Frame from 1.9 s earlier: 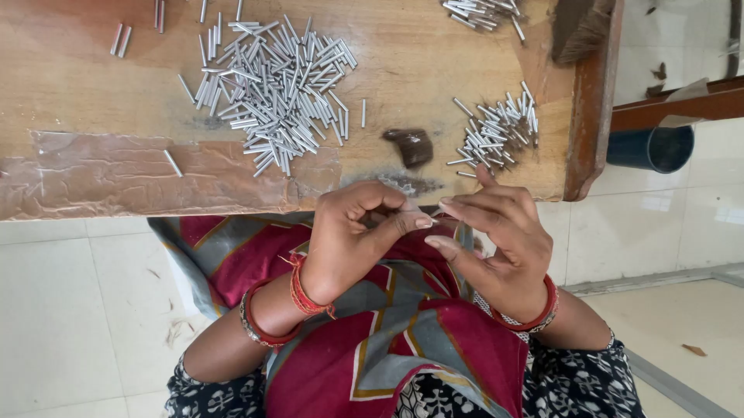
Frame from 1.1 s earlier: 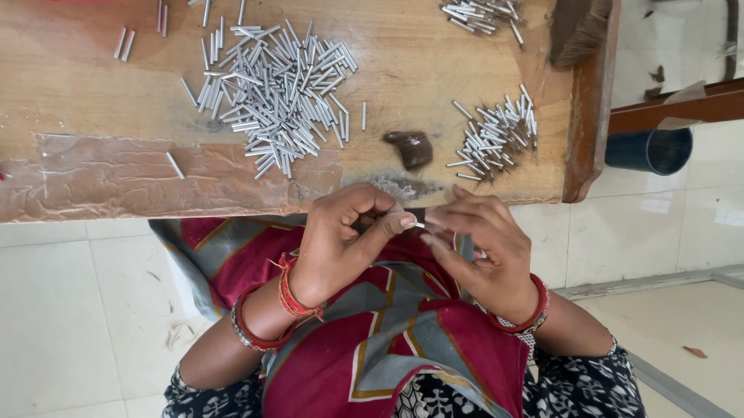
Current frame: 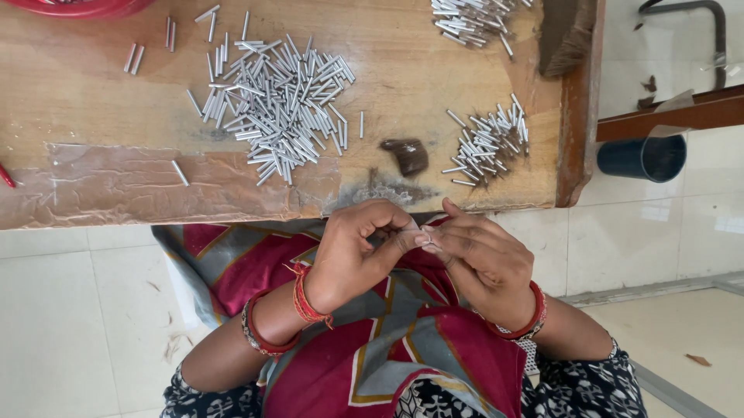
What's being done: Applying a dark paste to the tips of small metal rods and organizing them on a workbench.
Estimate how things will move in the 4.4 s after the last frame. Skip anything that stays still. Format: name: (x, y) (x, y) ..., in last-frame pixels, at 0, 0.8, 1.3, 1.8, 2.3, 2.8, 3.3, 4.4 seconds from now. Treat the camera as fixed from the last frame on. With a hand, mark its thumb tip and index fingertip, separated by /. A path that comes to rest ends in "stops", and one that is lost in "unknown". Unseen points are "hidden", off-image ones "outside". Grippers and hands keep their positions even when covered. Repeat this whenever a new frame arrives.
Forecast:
small bundle of dark brown bristles: (408, 157) (415, 160) (426, 172) (432, 180) (429, 182) (424, 185) (425, 165) (424, 163)
left hand: (419, 233)/(410, 228) (338, 185)/(350, 156) (409, 179)/(406, 119) (420, 195)/(415, 124) (420, 212)/(433, 167) (423, 196)/(430, 182) (421, 199)/(418, 145) (425, 179)/(429, 140)
right hand: (447, 247)/(432, 234) (423, 184)/(408, 144) (480, 177)/(476, 158) (492, 223)/(465, 133) (448, 204)/(440, 177) (441, 203)/(441, 184) (471, 212)/(478, 203) (467, 226)/(434, 215)

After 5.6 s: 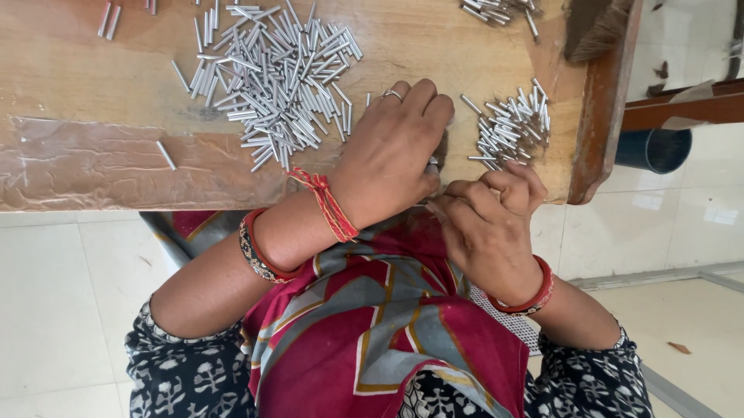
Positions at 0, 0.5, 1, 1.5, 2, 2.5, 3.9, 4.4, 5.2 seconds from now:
small silver metal tube: (369, 100) (369, 100) (369, 100) (369, 100) (399, 109) (442, 224) (439, 216) (441, 215) (437, 221)
left hand: (427, 172)/(439, 123) (399, 181)/(392, 154) (415, 215)/(415, 204) (412, 226)/(419, 222) (374, 117)/(385, 99) (425, 211)/(424, 193) (424, 215)/(418, 205) (427, 215)/(418, 206) (423, 218)/(419, 211)
right hand: (443, 214)/(435, 203) (440, 210)/(431, 193) (439, 222)/(438, 213) (459, 232)/(439, 214) (462, 221)/(452, 207) (461, 225)/(461, 217) (448, 230)/(444, 210) (446, 225)/(447, 208) (461, 231)/(447, 212)

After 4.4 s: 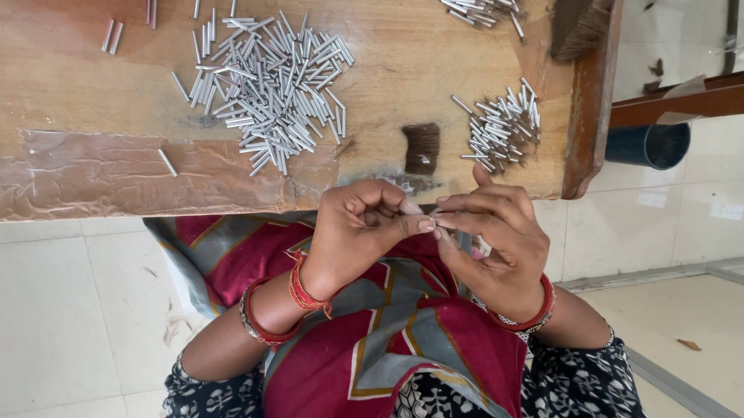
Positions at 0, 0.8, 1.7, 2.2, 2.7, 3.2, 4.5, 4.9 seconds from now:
small bundle of dark brown bristles: (421, 149) (421, 149) (421, 149) (421, 149) (429, 167) (431, 169) (421, 151) (421, 151)
small silver metal tube: (435, 223) (432, 229) (431, 231) (446, 208) (445, 171) stops
left hand: (422, 223)/(413, 214) (418, 226)/(414, 218) (420, 228)/(419, 225) (422, 205)/(422, 189) (427, 177)/(427, 163) (423, 184)/(431, 146) (409, 227)/(415, 213) (428, 237)/(425, 231)
right hand: (440, 232)/(440, 216) (456, 238)/(441, 220) (456, 244)/(440, 226) (458, 217)/(456, 207) (471, 214)/(442, 198) (442, 208)/(438, 200) (446, 224)/(439, 219) (452, 242)/(442, 225)

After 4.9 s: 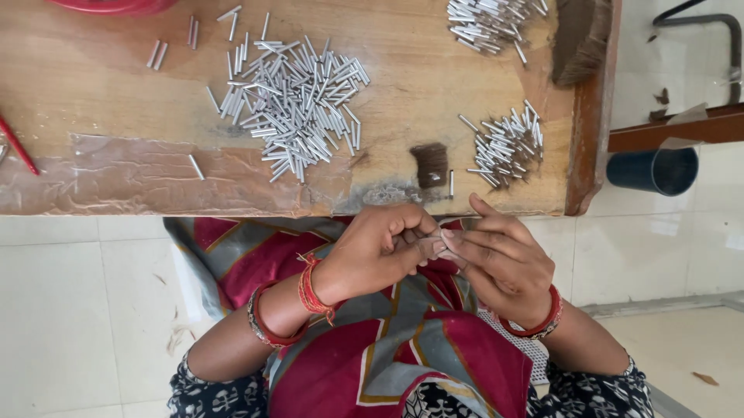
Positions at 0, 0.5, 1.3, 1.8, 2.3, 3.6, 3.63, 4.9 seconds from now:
small bundle of dark brown bristles: (430, 165) (430, 165) (430, 165) (430, 165) (430, 165) (437, 185) (437, 186) (430, 168)
small silver metal tube: hidden (372, 139) (450, 246) (443, 231) (446, 236) (473, 172) stops
left hand: (436, 249)/(433, 244) (358, 143)/(354, 138) (434, 236)/(430, 226) (426, 227)/(421, 214) (429, 233)/(423, 220) (435, 202)/(438, 165) (434, 200)/(437, 164) (419, 229)/(413, 210)
right hand: (459, 255)/(450, 237) (463, 242)/(460, 230) (457, 251)/(462, 240) (455, 240)/(452, 224) (462, 251)/(456, 231) (453, 228)/(444, 218) (453, 226)/(446, 217) (442, 235)/(441, 222)

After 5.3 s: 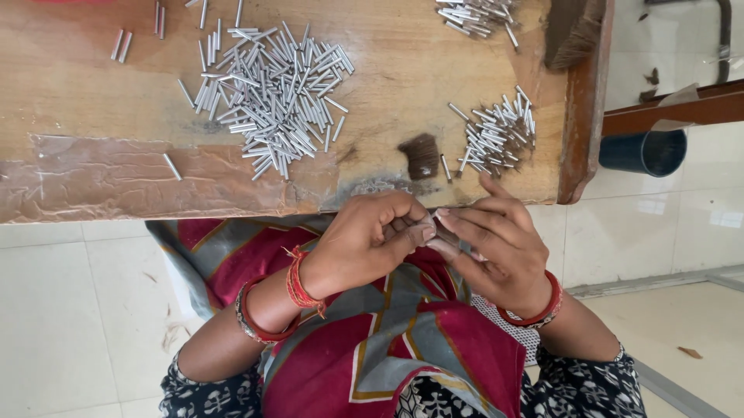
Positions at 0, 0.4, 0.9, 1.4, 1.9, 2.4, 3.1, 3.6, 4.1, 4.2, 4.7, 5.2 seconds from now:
small bundle of dark brown bristles: (421, 157) (421, 157) (421, 157) (421, 157) (421, 157) (421, 157) (421, 157) (421, 157) (427, 169) (430, 175) (432, 175) (437, 164)
small silver metal tube: (338, 128) (338, 128) (360, 136) (444, 239) (444, 238) (440, 228) (442, 231) (442, 227) (460, 159) stops
left hand: (430, 233)/(423, 231) (433, 239)/(435, 236) (337, 147)/(343, 128) (428, 226)/(425, 216) (428, 227)/(425, 217) (426, 226)/(421, 215) (427, 232)/(421, 222) (428, 229)/(419, 224) (417, 164)/(424, 153) (424, 175)/(427, 164) (422, 186)/(429, 159) (425, 175)/(433, 142)
right hand: (440, 240)/(441, 219) (459, 239)/(449, 227) (460, 234)/(453, 223) (455, 245)/(459, 234) (448, 237)/(450, 228) (453, 242)/(447, 220) (453, 244)/(449, 226) (452, 238)/(443, 222) (469, 209)/(441, 201) (470, 207)/(436, 196) (445, 213)/(441, 205) (443, 215)/(442, 204)

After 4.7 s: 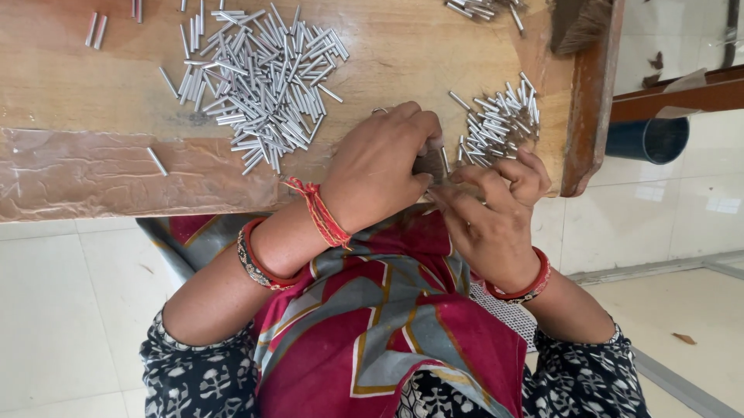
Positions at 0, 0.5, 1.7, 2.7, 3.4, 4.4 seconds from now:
small bundle of dark brown bristles: (430, 163) (435, 151) (416, 142) stops
small silver metal tube: (315, 128) (315, 128) (315, 128) (397, 157) (439, 228) (436, 218)
left hand: (419, 175)/(427, 146) (423, 163)/(431, 128) (426, 224)/(421, 221) (376, 165)/(381, 144) (424, 222)/(420, 211) (419, 214)/(412, 201)
right hand: (443, 202)/(439, 194) (441, 205)/(440, 194) (436, 237)/(436, 208) (457, 221)/(450, 211) (445, 233)/(449, 223) (442, 237)/(448, 201)

